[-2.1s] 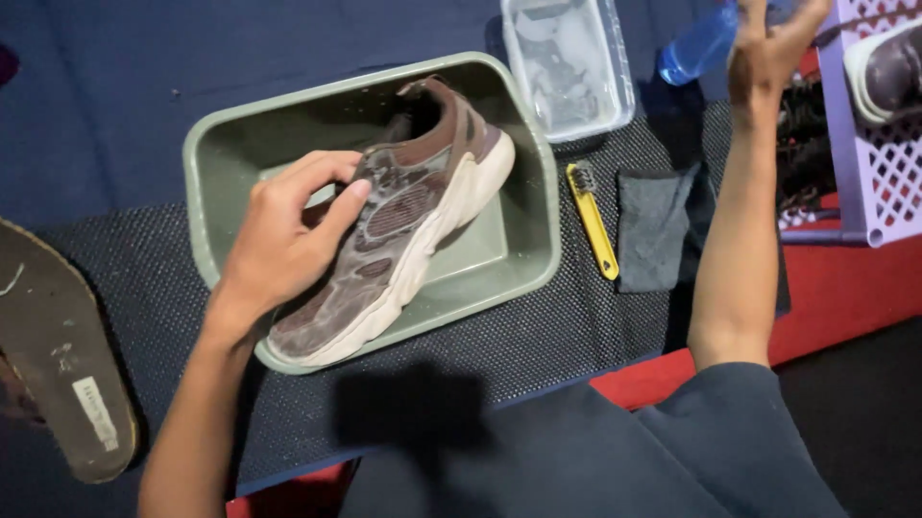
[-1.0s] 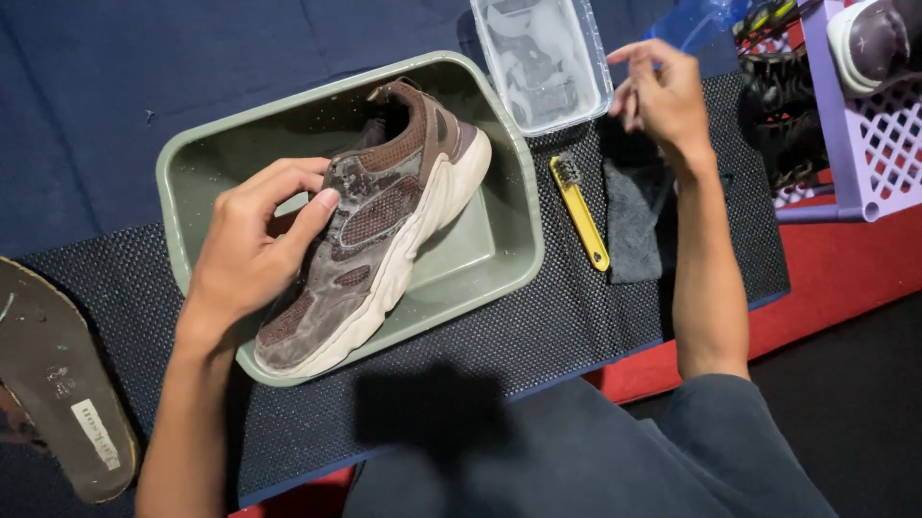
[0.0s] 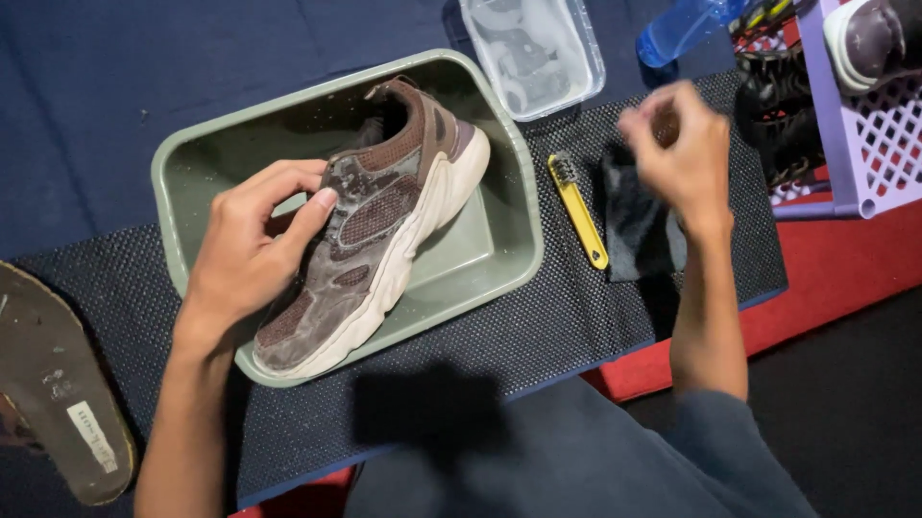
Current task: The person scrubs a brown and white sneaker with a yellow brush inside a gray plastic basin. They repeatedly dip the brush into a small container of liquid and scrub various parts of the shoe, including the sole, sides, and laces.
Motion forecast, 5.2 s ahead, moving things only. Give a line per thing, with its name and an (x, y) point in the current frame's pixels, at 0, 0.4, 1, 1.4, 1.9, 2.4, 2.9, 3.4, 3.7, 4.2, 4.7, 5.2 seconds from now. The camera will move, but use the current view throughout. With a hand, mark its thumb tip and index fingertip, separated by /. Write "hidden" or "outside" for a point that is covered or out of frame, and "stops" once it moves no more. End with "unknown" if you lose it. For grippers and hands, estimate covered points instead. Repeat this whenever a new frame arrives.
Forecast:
brown and white sneaker: (377, 230) (363, 231) (367, 233) (366, 232) (366, 230) (367, 230) (354, 235) (338, 249) (343, 236) (345, 246) (342, 251) (330, 244)
yellow brush: (579, 211) (575, 207) (590, 80) (587, 90) (597, 99) (603, 75) (574, 83) (412, 196) (454, 123) (429, 147) (416, 172) (387, 148)
left hand: (330, 195)/(327, 202) (315, 189)/(327, 203) (319, 191)/(337, 196) (321, 190)/(336, 195) (320, 189)/(336, 192) (320, 190)/(337, 193) (318, 191)/(333, 220) (321, 191)/(323, 230) (319, 186)/(289, 236) (311, 197)/(342, 203) (308, 198)/(344, 217) (266, 200)/(359, 191)
right hand: (624, 120)/(640, 119) (571, 215)/(590, 206) (567, 105)/(574, 48) (586, 119)/(558, 83) (593, 121)/(576, 82) (609, 88)/(604, 42) (557, 96)/(558, 76) (403, 202)/(393, 191) (447, 160)/(443, 160) (399, 169)/(384, 173) (426, 156)/(406, 160) (379, 201)/(349, 170)

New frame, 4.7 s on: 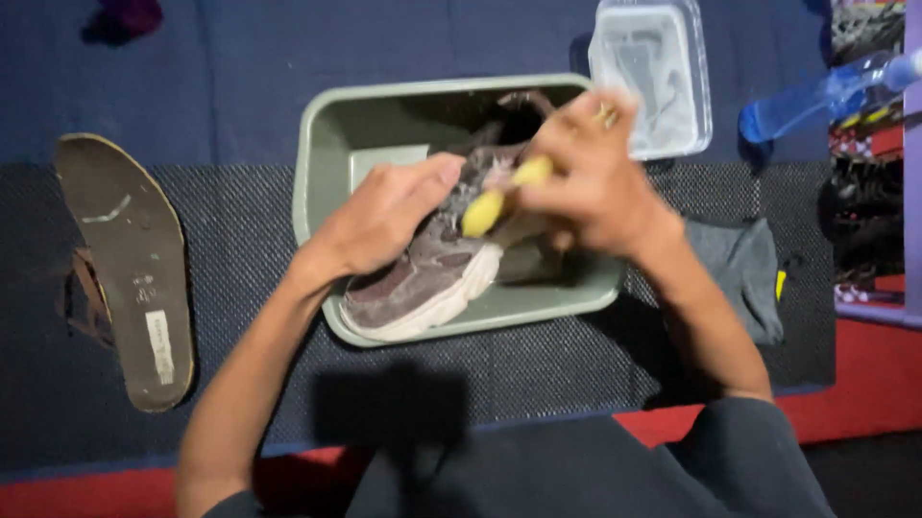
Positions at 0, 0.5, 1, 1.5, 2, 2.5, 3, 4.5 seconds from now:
yellow brush: (532, 171) (534, 140) (553, 120) (517, 179) (533, 205) (552, 186) (582, 158) (555, 190)
left hand: (454, 167)/(465, 195) (438, 157)/(485, 174) (418, 147)/(490, 168) (422, 145)/(487, 185) (444, 160)/(479, 188) (452, 162)/(475, 181) (453, 162)/(473, 178) (448, 173)/(485, 129)
right hand: (544, 159)/(527, 158) (513, 186)/(488, 152) (500, 172)/(485, 147) (506, 175)/(479, 171) (526, 210)/(507, 197) (543, 214)/(506, 195) (548, 180)/(526, 184) (533, 183)/(538, 184)

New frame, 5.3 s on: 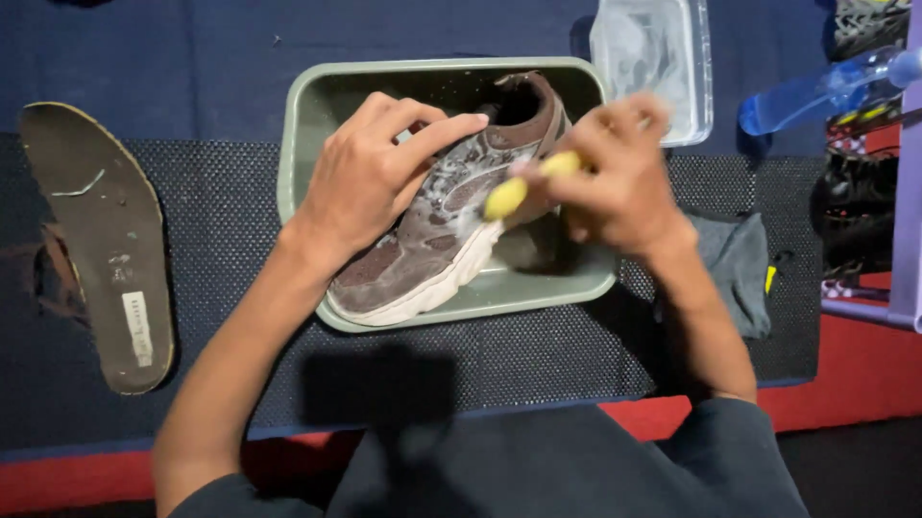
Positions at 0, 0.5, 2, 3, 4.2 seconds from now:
yellow brush: (560, 164) (567, 145) (528, 132) (514, 229) (621, 140)
left hand: (433, 151)/(476, 114) (429, 152)/(471, 103) (445, 153)/(454, 132) (439, 165)/(468, 107) (418, 186)/(450, 111)
right hand: (517, 188)/(508, 192) (519, 169)/(503, 166) (488, 148)/(458, 149) (494, 230)/(475, 224) (579, 150)/(555, 166)

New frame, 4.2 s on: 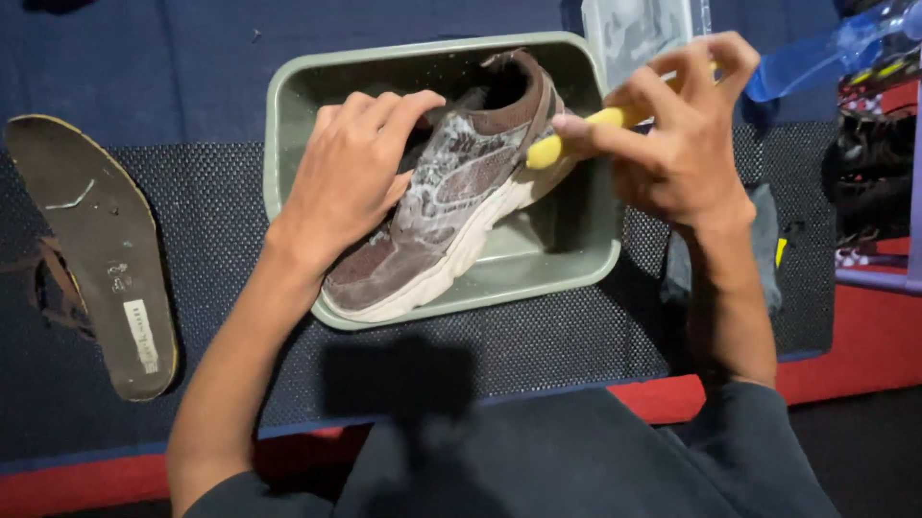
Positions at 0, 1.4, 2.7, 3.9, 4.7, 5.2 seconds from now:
yellow brush: (611, 118) (552, 155) (560, 158) (568, 140) (534, 161) (547, 155)
left hand: (406, 178)/(432, 99) (405, 174)/(432, 104) (407, 161)/(454, 102) stops
right hand: (567, 131)/(543, 149) (527, 136)/(532, 148) (541, 146)/(552, 160) (557, 137)/(520, 145) (515, 146)/(535, 167) (539, 155)/(512, 165)

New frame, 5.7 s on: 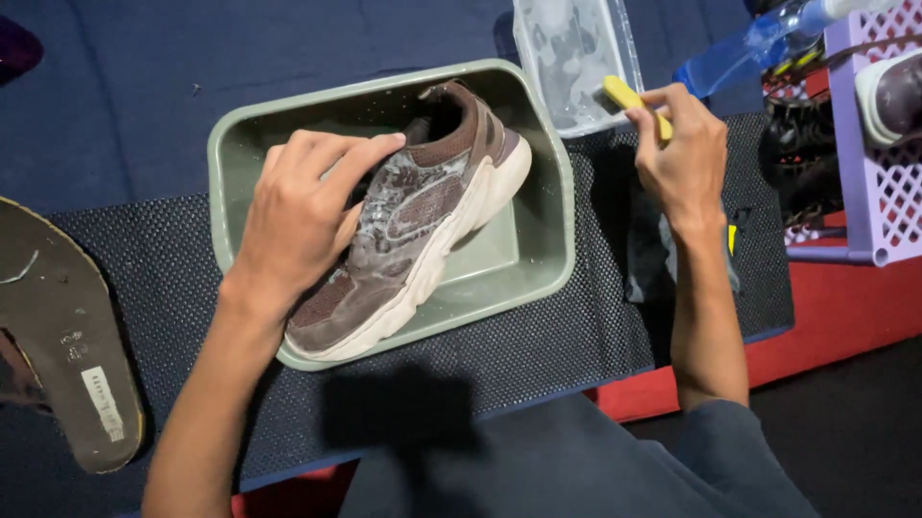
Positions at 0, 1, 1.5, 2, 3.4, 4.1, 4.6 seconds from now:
brown and white sneaker: (413, 224) (395, 227) (396, 224) (395, 224) (406, 225) stops
yellow brush: (643, 112) (475, 182) (478, 165) (492, 164) (510, 128) (517, 130) (503, 147)
right hand: (631, 112)/(639, 109) (468, 188)/(468, 189) (451, 217)/(476, 183) (459, 205)/(496, 182) (504, 142)/(500, 151) (505, 155)/(501, 152) (489, 169)/(498, 171)

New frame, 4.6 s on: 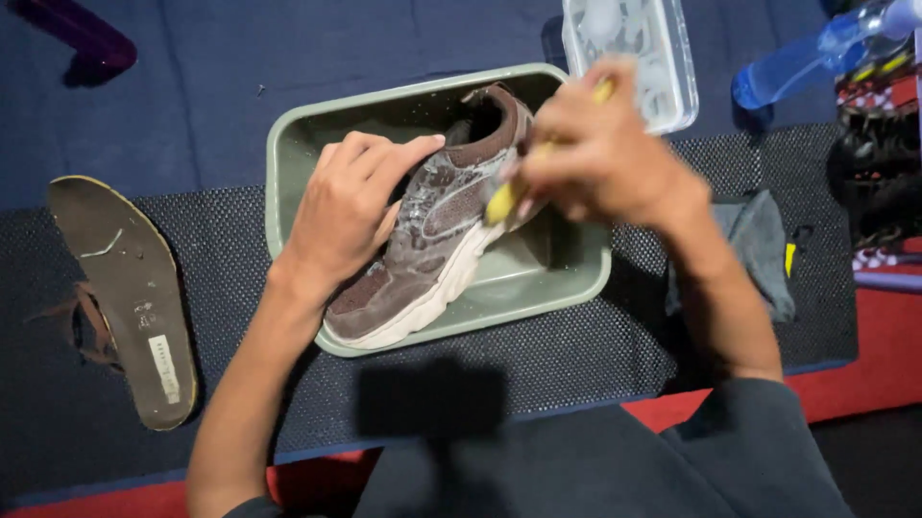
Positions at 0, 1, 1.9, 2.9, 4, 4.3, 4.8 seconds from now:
brown and white sneaker: (439, 220) (431, 225) (434, 227) (424, 237) (429, 227) (434, 219) (442, 218)
yellow brush: (543, 152) (515, 160) (524, 122) (470, 168) (480, 223) (492, 228) (535, 180)
left hand: (395, 199)/(432, 138) (408, 183)/(433, 139) (406, 175)/(432, 140) (417, 182)/(411, 111) (414, 204)/(414, 151) (403, 210)/(409, 160) (382, 203)/(409, 184)
right hand: (528, 174)/(536, 176) (477, 217)/(481, 204) (480, 162)/(499, 186) (434, 175)/(454, 180) (453, 248)/(460, 231) (474, 269)/(446, 238) (497, 219)/(487, 211)

